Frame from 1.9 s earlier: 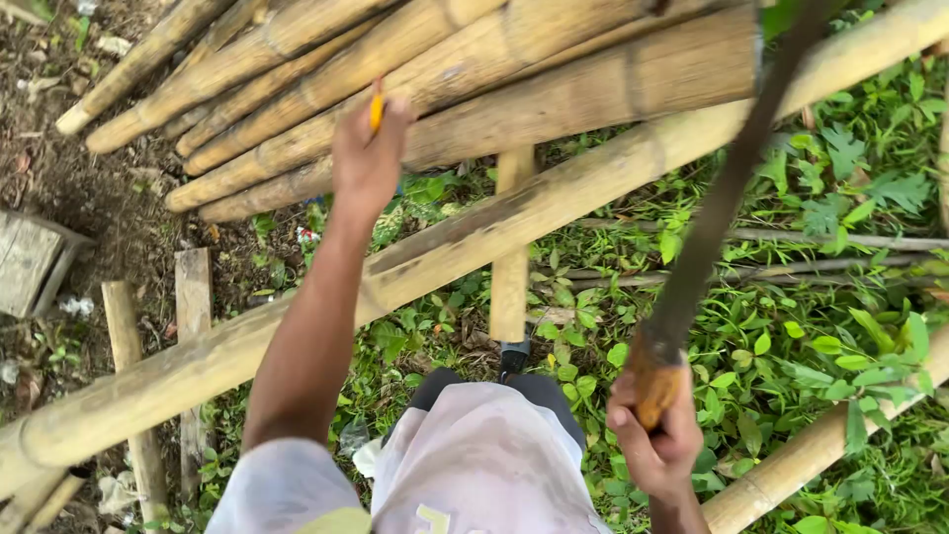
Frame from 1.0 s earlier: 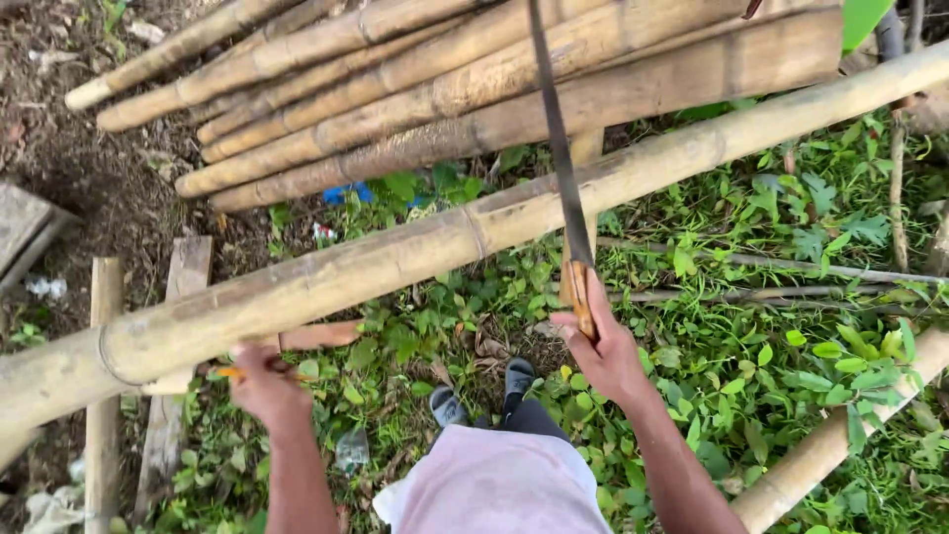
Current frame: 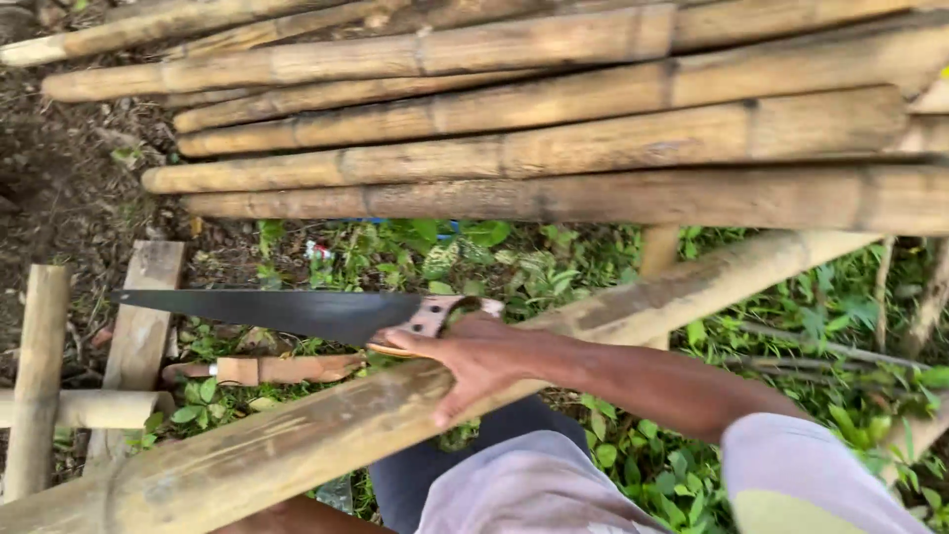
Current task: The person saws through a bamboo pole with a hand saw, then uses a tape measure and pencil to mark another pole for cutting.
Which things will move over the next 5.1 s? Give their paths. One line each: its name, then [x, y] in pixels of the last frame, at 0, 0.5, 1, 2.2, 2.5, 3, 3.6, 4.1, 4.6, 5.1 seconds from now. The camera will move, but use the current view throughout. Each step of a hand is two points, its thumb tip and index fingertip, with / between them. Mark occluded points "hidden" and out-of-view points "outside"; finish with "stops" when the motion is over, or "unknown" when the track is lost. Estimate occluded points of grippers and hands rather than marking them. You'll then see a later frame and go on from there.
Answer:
hand saw with wooden handle: [319, 314] [160, 340] [285, 295] [478, 289] [467, 307] [432, 314] [429, 329] [432, 320] [440, 317] [415, 297]
yellow pencil: hidden hidden hidden [305, 263] [287, 265] [302, 250] [301, 245] [304, 245] [315, 235] [301, 265]
long pale bamboo pole: [400, 408] [325, 419] [352, 386] [389, 299] [364, 327] [396, 340] [373, 368] stops
left hand: [74, 493]/[74, 472] outside/[0, 515] outside [377, 301]/[332, 247] [372, 286]/[322, 242] [398, 265]/[326, 231] [399, 260]/[327, 231] [399, 260]/[337, 245] [402, 249]/[341, 239] [369, 318]/[322, 245]
right hand: [443, 431]/[391, 331] [316, 451]/[288, 352] [392, 384]/[384, 336] [499, 421]/[513, 376] [505, 445]/[516, 400] [472, 446]/[489, 406] [465, 464]/[482, 427] [468, 455]/[486, 421] [472, 455]/[492, 420] [449, 438]/[468, 397]

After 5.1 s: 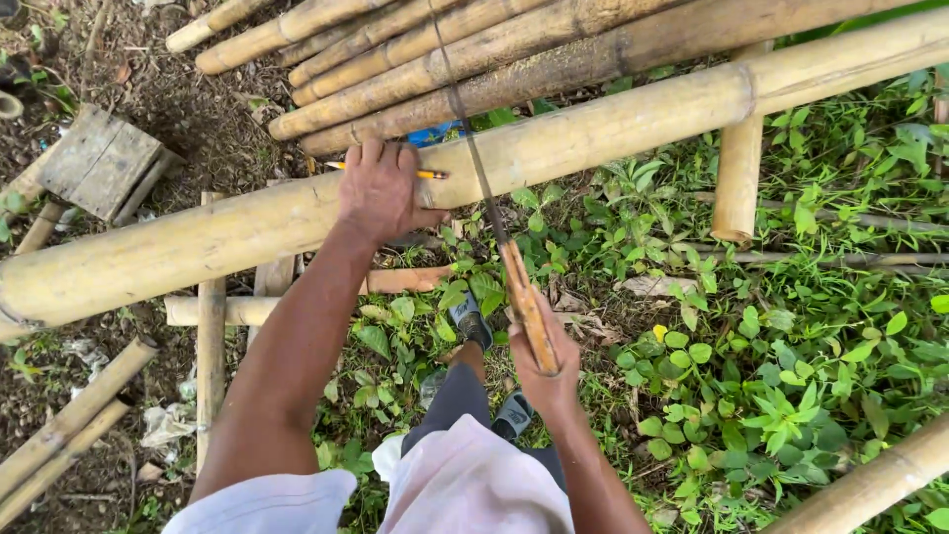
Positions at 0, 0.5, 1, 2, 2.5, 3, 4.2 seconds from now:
hand saw with wooden handle: [485, 190] [507, 225] [503, 248] [518, 269] [524, 293] [515, 273] [542, 276]
yellow pencil: [389, 169] [394, 171] [380, 178] [383, 156] [386, 159] [381, 167] [406, 152]
left hand: [445, 221]/[405, 154] [450, 223]/[409, 158] [439, 226]/[396, 170] [444, 214]/[401, 148] [441, 217]/[405, 152] [443, 217]/[401, 160] [461, 221]/[429, 150]
right hand: [518, 327]/[536, 288] [542, 365]/[564, 328] [541, 376]/[553, 344] [559, 433]/[576, 394] [557, 418]/[577, 379] [552, 422]/[575, 386] [576, 426]/[591, 399]

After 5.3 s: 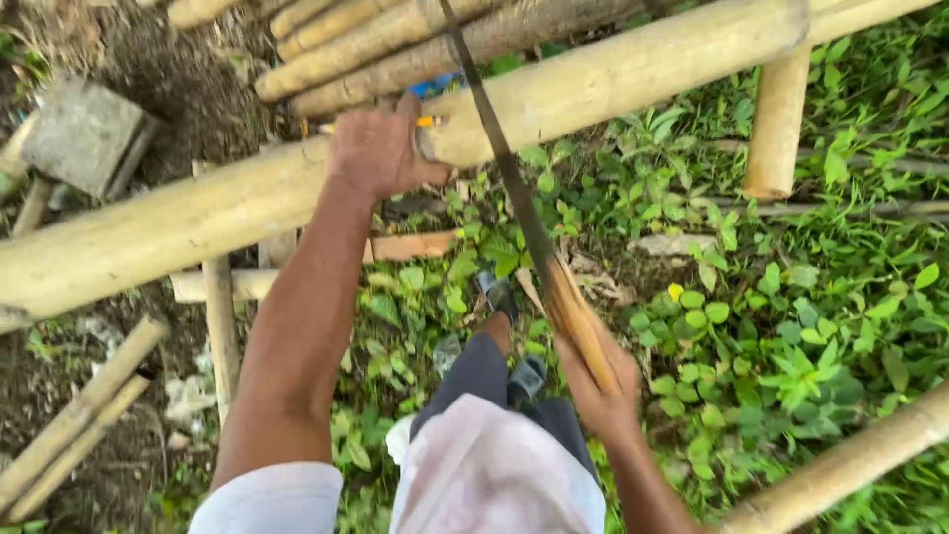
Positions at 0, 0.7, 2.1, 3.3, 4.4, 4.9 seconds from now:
hand saw with wooden handle: [520, 200] [486, 150] [489, 106] [481, 195] [567, 254] [563, 243]
yellow pencil: [384, 125] [377, 135] [352, 124] [304, 132] [390, 104] [386, 106]
left hand: [450, 177]/[405, 111] [441, 184]/[397, 129] [408, 186]/[369, 105] [375, 193]/[329, 105] [439, 175]/[409, 94] [435, 182]/[404, 99]
right hand: [561, 354]/[574, 322] [536, 316]/[547, 279] [534, 267]/[546, 228] [552, 365]/[564, 320] [601, 401]/[621, 361] [603, 395]/[620, 350]

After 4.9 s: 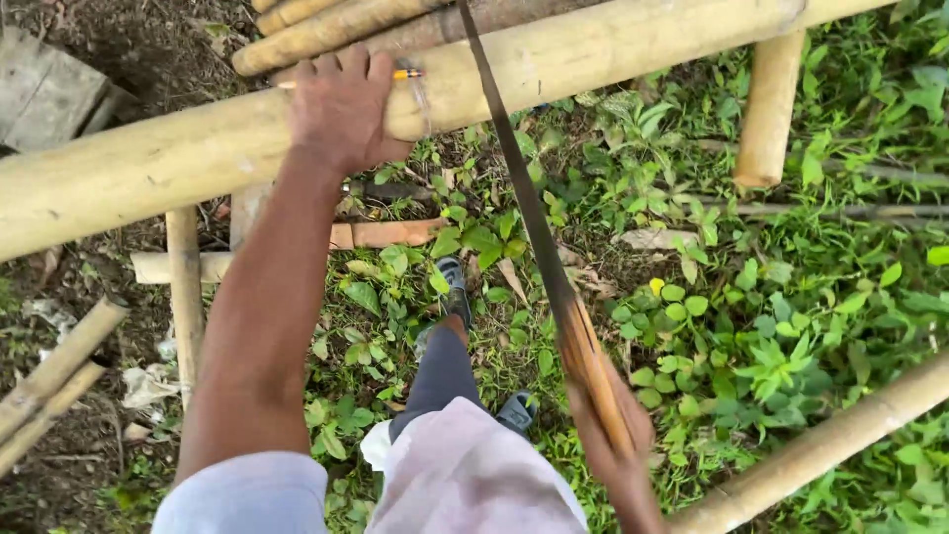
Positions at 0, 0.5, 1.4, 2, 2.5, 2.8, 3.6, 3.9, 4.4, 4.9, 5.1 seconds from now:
hand saw with wooden handle: [534, 223] [533, 219] [471, 74] [518, 187] [515, 200] [495, 58] [547, 270] [496, 76] [487, 59] [518, 66] [563, 258]
yellow pencil: [350, 79] [336, 64] [322, 68] [330, 60] [317, 39] [350, 49] [341, 78] [351, 69] [350, 65] [380, 64] [362, 69]
left hand: [405, 160]/[370, 70] [398, 150]/[358, 57] [387, 147]/[347, 61] [395, 139]/[360, 47] [376, 124]/[342, 30] [406, 129]/[370, 37] [396, 149]/[375, 57] [409, 145]/[384, 52] [403, 146]/[371, 55] [422, 143]/[404, 53] [415, 149]/[394, 58]
right hand: [572, 374]/[589, 330] [571, 370]/[590, 330] [523, 246]/[528, 221] [565, 342]/[580, 304] [555, 344]/[570, 304] [516, 199]/[532, 160] [573, 363]/[586, 333] [541, 240]/[551, 207] [520, 210]/[529, 184] [546, 221]/[561, 184] [597, 378]/[617, 341]

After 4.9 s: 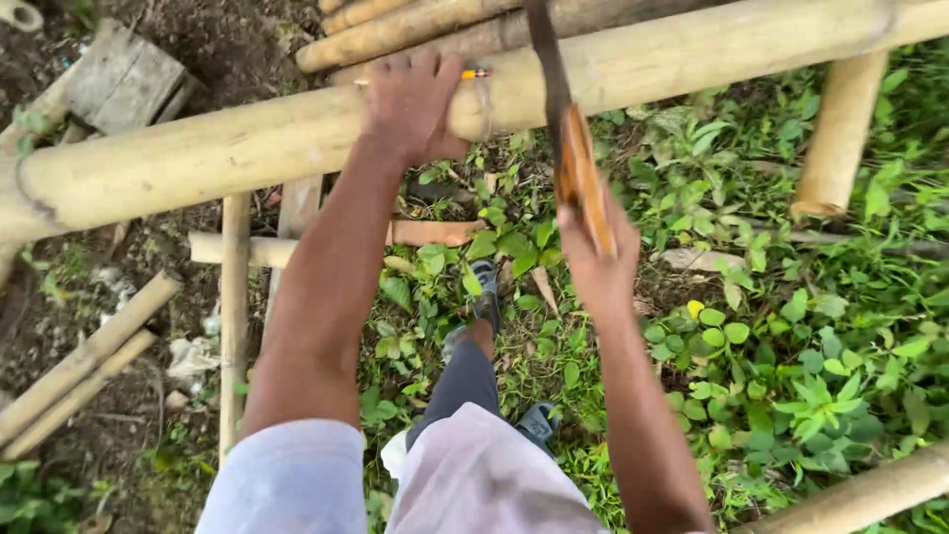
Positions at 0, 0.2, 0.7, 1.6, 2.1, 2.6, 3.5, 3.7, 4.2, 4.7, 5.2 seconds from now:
hand saw with wooden handle: [556, 89] [584, 277] [577, 254] [543, 106] [519, 110] [553, 165] [565, 205] [544, 144] [550, 148] [543, 122] [495, 67]
yellow pencil: [423, 77] [406, 80] [406, 74] [400, 70] [381, 77] [417, 99] [413, 89] [403, 84] [407, 72] [402, 76] [384, 112]
left hand: [455, 155]/[447, 68] [448, 160]/[437, 73] [447, 154]/[429, 72] [444, 157]/[431, 67] [427, 156]/[407, 61] [453, 172]/[438, 86] [453, 166]/[435, 81] [447, 160]/[429, 77] [446, 147]/[434, 60] [445, 155]/[430, 64] [432, 178]/[411, 101]
right hand: [571, 239]/[588, 205] [611, 399]/[633, 364] [598, 381]/[620, 347] [554, 255]/[570, 224] [532, 242]/[553, 204] [579, 318]/[592, 288] [589, 340]/[609, 303] [570, 291]/[584, 258] [575, 297]/[588, 268] [567, 268]/[587, 229] [534, 229]/[552, 187]

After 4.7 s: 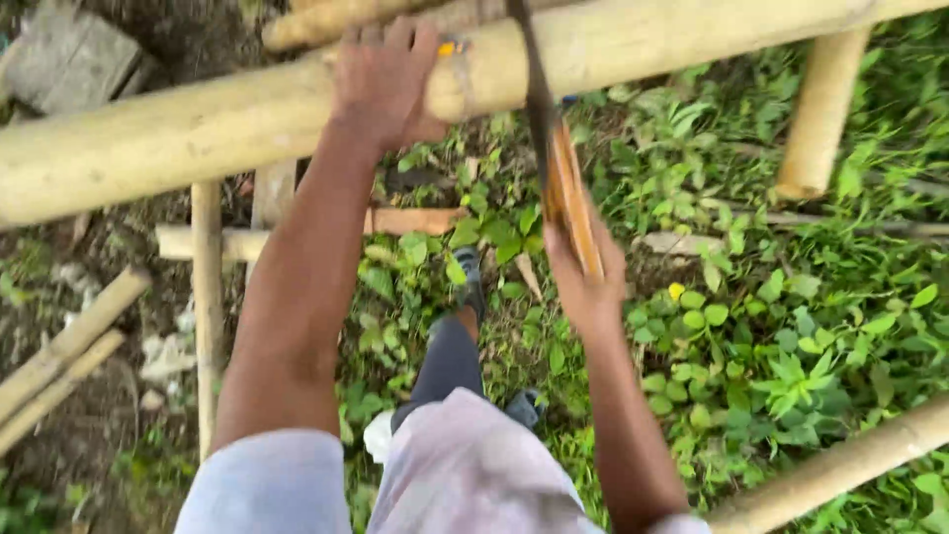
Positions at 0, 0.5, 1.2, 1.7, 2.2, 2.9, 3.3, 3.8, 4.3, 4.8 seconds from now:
hand saw with wooden handle: [541, 107] [493, 47] [498, 43] [496, 45] [498, 43] [500, 44] [498, 42] [497, 38] [499, 31] [504, 34]
yellow pencil: [396, 52] [377, 89] [378, 75] [376, 75] [379, 74] [378, 74] [378, 75] [378, 75] [382, 71] [387, 72]
left hand: [438, 137]/[426, 40] [424, 160]/[405, 78] [427, 153]/[403, 61] [425, 154]/[397, 71] [428, 152]/[399, 69] [431, 153]/[402, 64] [430, 154]/[403, 60] [428, 155]/[403, 63] [434, 150]/[401, 66] [437, 151]/[411, 53]
right hand: [560, 258]/[581, 220] [527, 218]/[547, 176] [519, 205]/[546, 160] [518, 204]/[544, 161] [519, 204]/[545, 161] stops

